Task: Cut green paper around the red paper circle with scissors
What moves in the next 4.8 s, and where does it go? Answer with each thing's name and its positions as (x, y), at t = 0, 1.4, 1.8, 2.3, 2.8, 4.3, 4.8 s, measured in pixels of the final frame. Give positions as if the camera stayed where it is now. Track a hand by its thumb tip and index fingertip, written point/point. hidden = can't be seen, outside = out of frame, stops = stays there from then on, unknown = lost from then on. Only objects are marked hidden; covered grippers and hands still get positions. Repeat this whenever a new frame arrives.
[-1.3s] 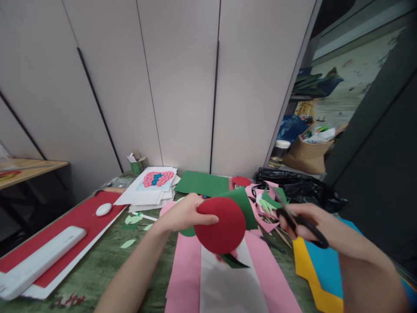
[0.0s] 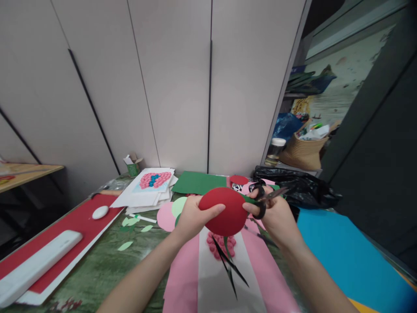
red paper circle stacked on green paper: (223, 211) (204, 194) (204, 195) (203, 195) (201, 195) (204, 199) (203, 199)
black-handled scissors: (265, 199) (235, 217) (236, 216) (234, 215) (233, 215) (241, 215) (242, 215)
left hand: (223, 206)/(222, 207) (199, 187)/(200, 185) (199, 189)/(200, 189) (197, 188)/(199, 186) (195, 188)/(197, 186) (201, 192)/(202, 194) (200, 192)/(199, 195)
right hand: (243, 207)/(252, 197) (227, 219)/(228, 238) (227, 221)/(228, 236) (225, 220)/(230, 236) (225, 220)/(231, 236) (235, 221)/(243, 240) (236, 225)/(243, 239)

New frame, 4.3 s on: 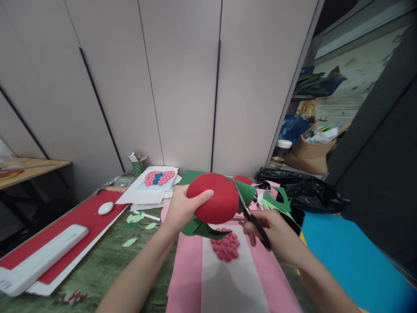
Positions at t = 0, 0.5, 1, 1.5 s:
red paper circle stacked on green paper: (213, 199) (213, 199) (216, 206) (216, 208)
left hand: (211, 192)/(210, 194) (210, 192)/(208, 195) (216, 198)/(212, 203) (215, 200)/(212, 207)
right hand: (244, 223)/(252, 242) (246, 226)/(253, 240) (246, 228)/(258, 243) (251, 231)/(260, 241)

